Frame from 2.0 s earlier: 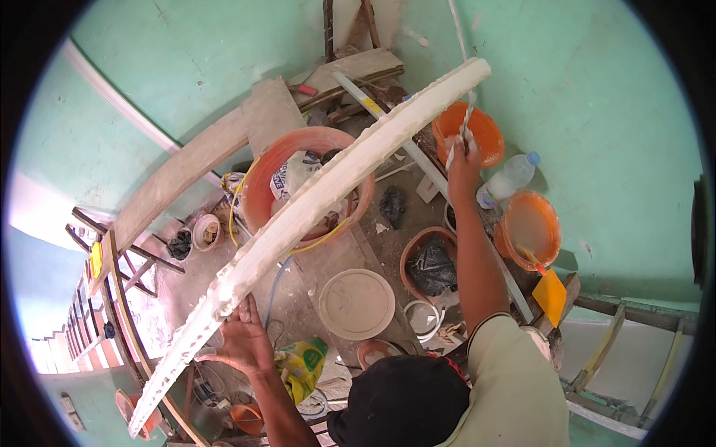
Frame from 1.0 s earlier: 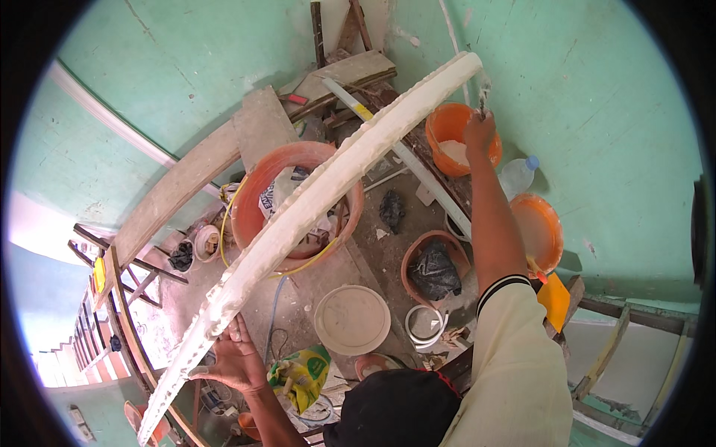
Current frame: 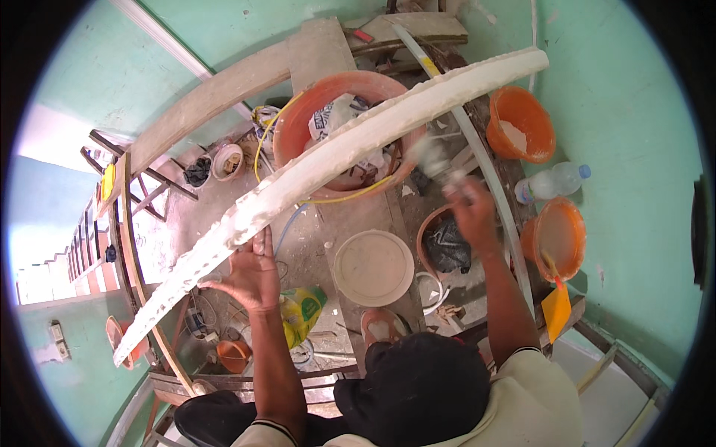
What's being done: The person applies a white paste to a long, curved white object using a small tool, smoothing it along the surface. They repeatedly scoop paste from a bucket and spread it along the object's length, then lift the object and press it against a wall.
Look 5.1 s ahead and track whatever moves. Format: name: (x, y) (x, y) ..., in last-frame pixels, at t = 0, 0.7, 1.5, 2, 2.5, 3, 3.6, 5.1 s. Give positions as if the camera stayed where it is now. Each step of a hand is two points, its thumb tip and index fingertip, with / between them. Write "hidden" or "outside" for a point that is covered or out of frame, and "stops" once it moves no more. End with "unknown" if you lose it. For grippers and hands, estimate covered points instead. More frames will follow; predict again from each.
long white plaster cornice: (313, 168) (324, 142) (248, 220) (214, 272) (223, 248) (172, 292) (199, 269) (139, 320)
small metal putty knife: (440, 168) (364, 268) (367, 276) (367, 276) (367, 276) (367, 276) hidden hidden
left hand: (197, 295)/(220, 226) (196, 289)/(226, 226) (220, 286)/(236, 242) (202, 346)/(206, 345) (131, 366)/(141, 355) (132, 352)/(138, 335) (133, 366)/(136, 346) (132, 371)/(119, 350)
right hand: (451, 189)/(453, 178) (375, 283)/(378, 277) (476, 136)/(454, 129) (500, 123)/(487, 123) (505, 100)/(475, 98) (545, 165)/(511, 143) (412, 195)/(382, 185) (299, 224)/(296, 172)

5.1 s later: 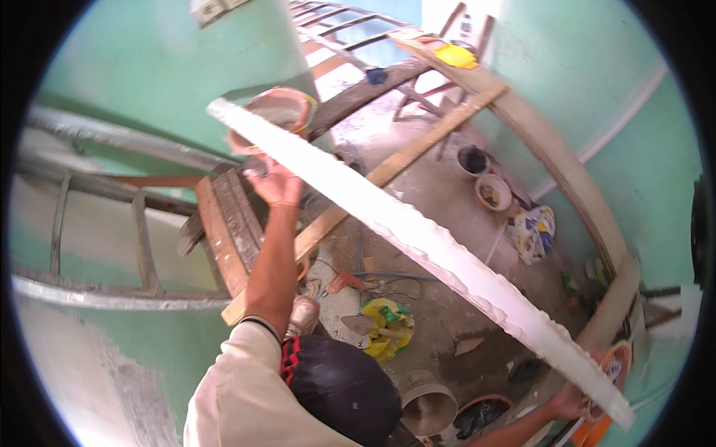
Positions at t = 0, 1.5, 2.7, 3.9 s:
left hand: (231, 175)/(255, 143) (51, 242)/(123, 132) unknown

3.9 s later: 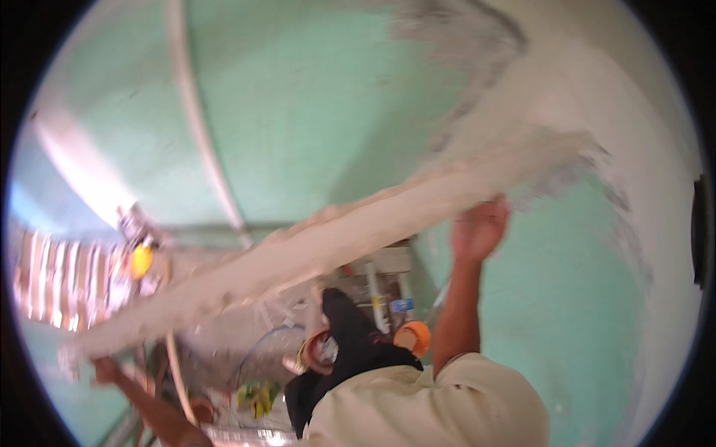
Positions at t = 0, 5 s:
right hand: (509, 206)/(500, 180) outside

